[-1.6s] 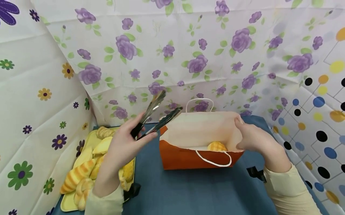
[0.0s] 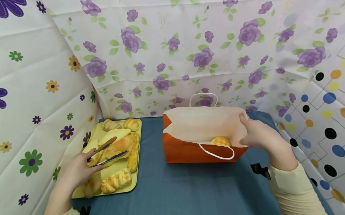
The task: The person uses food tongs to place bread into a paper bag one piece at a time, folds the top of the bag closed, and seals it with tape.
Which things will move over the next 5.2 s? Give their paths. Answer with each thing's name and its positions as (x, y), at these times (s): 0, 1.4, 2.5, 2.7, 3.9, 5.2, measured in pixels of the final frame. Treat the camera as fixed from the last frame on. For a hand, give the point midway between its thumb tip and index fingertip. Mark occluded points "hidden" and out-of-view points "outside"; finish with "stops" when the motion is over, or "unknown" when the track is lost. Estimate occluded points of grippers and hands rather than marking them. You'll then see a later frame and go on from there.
metal food tongs: (106, 153) (109, 151) (110, 145) (111, 141) (163, 121) (193, 129)
triangular golden pastry: (120, 147) (119, 146) (122, 138) (125, 132) (188, 117) (204, 132)
left hand: (102, 157) (105, 152) (107, 146) (107, 143) (156, 123) (187, 131)

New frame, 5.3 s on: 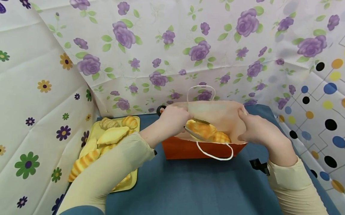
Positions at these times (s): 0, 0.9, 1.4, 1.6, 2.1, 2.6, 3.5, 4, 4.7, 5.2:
metal food tongs: (191, 125) (193, 130) (193, 131) (193, 129) (190, 127) (190, 127) (186, 125) (185, 113) (156, 114) (125, 124)
triangular golden pastry: (201, 130) (199, 135) (197, 137) (197, 136) (186, 136) stops
left hand: (185, 127) (187, 126) (184, 130) (184, 129) (182, 125) (183, 129) (181, 127) (183, 115) (149, 117) (121, 127)

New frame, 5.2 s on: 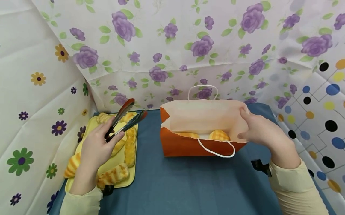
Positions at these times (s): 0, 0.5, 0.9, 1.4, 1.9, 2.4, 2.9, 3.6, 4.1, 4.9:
metal food tongs: (124, 121) (110, 129) (102, 134) (103, 144) (103, 168) (102, 175) (103, 176) (102, 177) stops
left hand: (119, 124) (103, 132) (95, 139) (97, 147) (101, 168) (99, 176) (100, 178) (101, 178) (100, 178) (98, 177)

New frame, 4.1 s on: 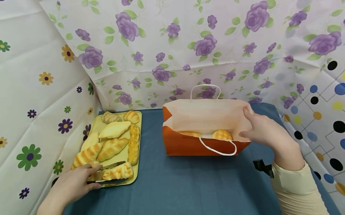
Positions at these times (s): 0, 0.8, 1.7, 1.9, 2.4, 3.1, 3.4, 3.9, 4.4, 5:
metal food tongs: (106, 174) (104, 173) (104, 175) (103, 176) (101, 177) (106, 155) (110, 140) (130, 120) (169, 109) (183, 120)
short ridged bread roll: (118, 172) (118, 172) (121, 172) (122, 172) (122, 170) (127, 144) (132, 127) (157, 106) (196, 106) (203, 123)
left hand: (104, 175) (102, 174) (102, 176) (103, 177) (100, 176) (105, 154) (109, 140) (131, 119) (167, 111) (179, 120)

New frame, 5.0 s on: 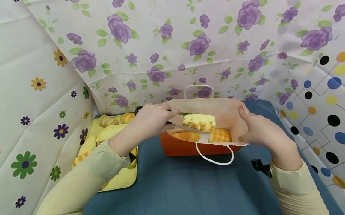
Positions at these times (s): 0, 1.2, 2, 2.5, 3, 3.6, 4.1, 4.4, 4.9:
metal food tongs: (179, 120) (182, 117) (180, 115) (169, 115) (148, 126) (128, 144) (119, 156) (118, 161) (123, 164)
short ridged bread roll: (199, 122) (200, 135) stops
left hand: (175, 121) (179, 118) (177, 116) (164, 118) (143, 129) (126, 147) (116, 157) (115, 164) (119, 167)

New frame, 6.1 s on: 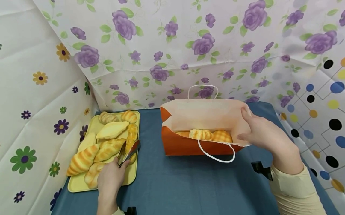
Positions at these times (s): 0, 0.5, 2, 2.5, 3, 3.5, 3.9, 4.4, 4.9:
metal food tongs: (127, 154) (124, 156) (117, 152) (119, 140) (132, 129) (144, 124) (165, 119) (178, 117) (185, 117)
long yellow twisted bread: (132, 143) (130, 144) (126, 135) (135, 118) (161, 107) (183, 104) (205, 107) (210, 115) (209, 117)
left hand: (124, 160) (121, 158) (113, 156) (115, 144) (128, 133) (140, 128) (159, 123) (172, 120) (180, 117)

